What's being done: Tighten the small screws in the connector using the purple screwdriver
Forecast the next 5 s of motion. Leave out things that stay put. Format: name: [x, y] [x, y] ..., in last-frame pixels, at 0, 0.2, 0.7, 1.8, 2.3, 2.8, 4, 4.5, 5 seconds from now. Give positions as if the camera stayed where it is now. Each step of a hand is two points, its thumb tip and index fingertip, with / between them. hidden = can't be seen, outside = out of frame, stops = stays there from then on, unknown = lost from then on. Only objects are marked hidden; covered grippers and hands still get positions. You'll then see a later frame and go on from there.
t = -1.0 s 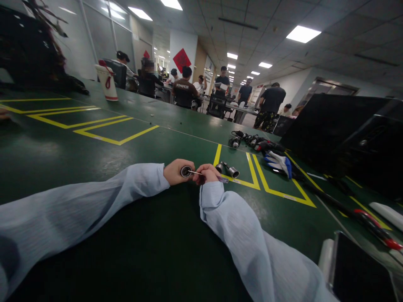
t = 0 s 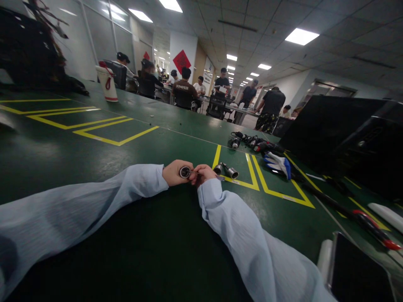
left hand: [193, 181]/[189, 179] [193, 180]/[190, 177] [196, 178]/[194, 174] [193, 178]/[189, 178] [191, 180]/[189, 181] [192, 179]/[190, 179] [191, 172]/[191, 172] [187, 174]/[189, 177] [182, 199]/[179, 201]

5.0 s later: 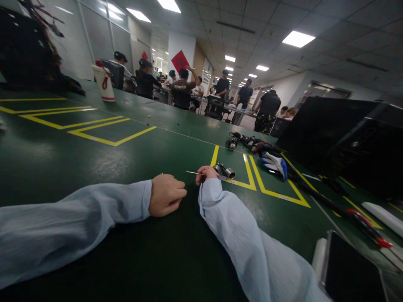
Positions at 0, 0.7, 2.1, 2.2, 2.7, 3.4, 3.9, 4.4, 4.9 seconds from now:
purple screwdriver: [209, 176] [207, 174] [192, 179] [192, 179] [191, 181] [186, 211] [187, 210] [195, 179] [192, 179]
left hand: [179, 200]/[176, 202] [185, 221]/[182, 209] [178, 176]/[177, 173] [178, 177]/[178, 174] [178, 178]/[178, 175] [175, 171]/[174, 168] [180, 174]/[176, 168] [177, 172]/[177, 162] [174, 172]/[176, 161]

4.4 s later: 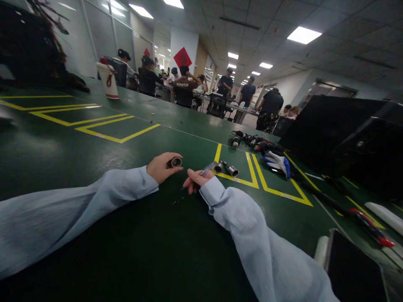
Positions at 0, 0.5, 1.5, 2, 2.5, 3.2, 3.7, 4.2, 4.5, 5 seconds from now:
purple screwdriver: [201, 174] [199, 174] [201, 177] [201, 177] [199, 177] [201, 177] [205, 174] [197, 178] [193, 181] [197, 193]
round metal connector: [175, 163] [177, 163] [178, 169] [178, 170] [178, 169] [177, 171] [176, 173] [176, 171] [177, 176] [174, 188]
left hand: [183, 168]/[182, 159] [179, 168]/[182, 158] [181, 173]/[184, 162] [182, 172]/[183, 164] [182, 172]/[183, 164] [181, 171]/[182, 166] [180, 171]/[182, 167] [182, 171]/[182, 166] [181, 180]/[185, 170] [171, 192]/[185, 187]
right hand: [188, 168]/[184, 186] [182, 174]/[185, 193] [186, 171]/[180, 172] [186, 171]/[178, 174] [184, 172]/[178, 173] [186, 170]/[179, 173] [190, 167]/[184, 172] [185, 172]/[181, 172] [184, 176]/[181, 176] [186, 186]/[183, 186]

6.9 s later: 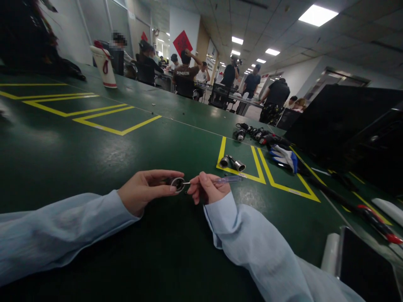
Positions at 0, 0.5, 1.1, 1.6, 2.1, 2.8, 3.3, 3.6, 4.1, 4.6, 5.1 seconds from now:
purple screwdriver: [217, 180] [206, 195] [204, 196] [209, 186] [206, 186] [205, 189] [212, 192] [205, 199] stops
left hand: [178, 192]/[183, 176] [177, 191]/[180, 177] [178, 189]/[175, 182] [178, 185]/[173, 178] [182, 191]/[177, 184] [179, 188]/[175, 180] [183, 192]/[185, 176] [183, 193]/[185, 177] [182, 192]/[185, 177] [182, 192]/[185, 178] [182, 192]/[186, 180]
right hand: [200, 173]/[191, 184] [186, 186]/[177, 193] [183, 187]/[174, 195] [187, 180]/[185, 195] [185, 182]/[183, 197] [185, 183]/[181, 194] [193, 182]/[184, 188] [185, 188]/[176, 195] [189, 185]/[178, 193] [186, 187]/[176, 195] [186, 185]/[176, 191]

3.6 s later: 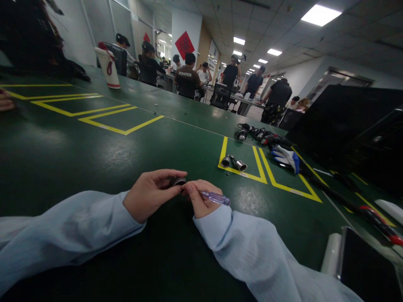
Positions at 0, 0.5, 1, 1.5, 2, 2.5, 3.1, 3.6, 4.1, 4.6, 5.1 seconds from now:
purple screwdriver: [207, 195] [211, 194] [208, 196] [209, 194] [211, 192] [213, 189] [206, 194] [212, 185] [209, 195] [206, 202] [204, 208]
round metal connector: [179, 184] [179, 184] [179, 184] [180, 185] [182, 185] [183, 184] [177, 193] [178, 188] stops
left hand: [186, 189]/[187, 175] [185, 189]/[188, 175] [185, 189]/[188, 176] [185, 189]/[189, 178] [188, 191]/[189, 177] [186, 189]/[186, 176] [185, 187]/[187, 185] [184, 184]/[187, 181] [184, 191]/[187, 183] [182, 188]/[187, 181] [181, 188]/[187, 179]
right hand: [188, 185]/[179, 192] [192, 182]/[181, 190] [189, 184]/[179, 192] [189, 182]/[179, 187] [190, 183]/[192, 185] [190, 182]/[194, 185] [182, 190]/[186, 194] [191, 180]/[195, 187] [184, 186]/[185, 193] [184, 188]/[183, 196] [182, 191]/[182, 198]

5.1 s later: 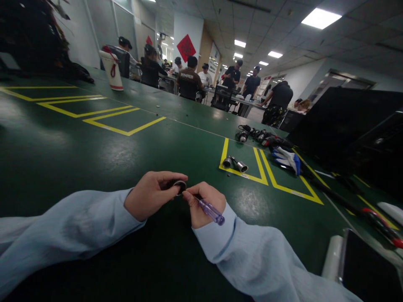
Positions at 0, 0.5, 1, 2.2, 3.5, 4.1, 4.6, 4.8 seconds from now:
purple screwdriver: [207, 208] [206, 211] [204, 216] [204, 220] [212, 196] [214, 191] [211, 191] [216, 184]
round metal connector: [179, 187] [180, 187] [178, 187] [178, 188] [180, 185] [171, 173] [142, 139] [156, 145]
left hand: [184, 189]/[189, 180] [185, 189]/[190, 181] [184, 189]/[189, 179] [181, 189]/[189, 180] [184, 188]/[189, 177] [177, 172]/[180, 167] [147, 140]/[151, 136] [160, 145]/[164, 142]
right hand: [185, 191]/[185, 198] [184, 193]/[184, 200] [185, 195]/[184, 202] [185, 199]/[183, 203] [188, 186]/[190, 190] [193, 182]/[195, 188] [191, 184]/[195, 189] [197, 177]/[201, 182]

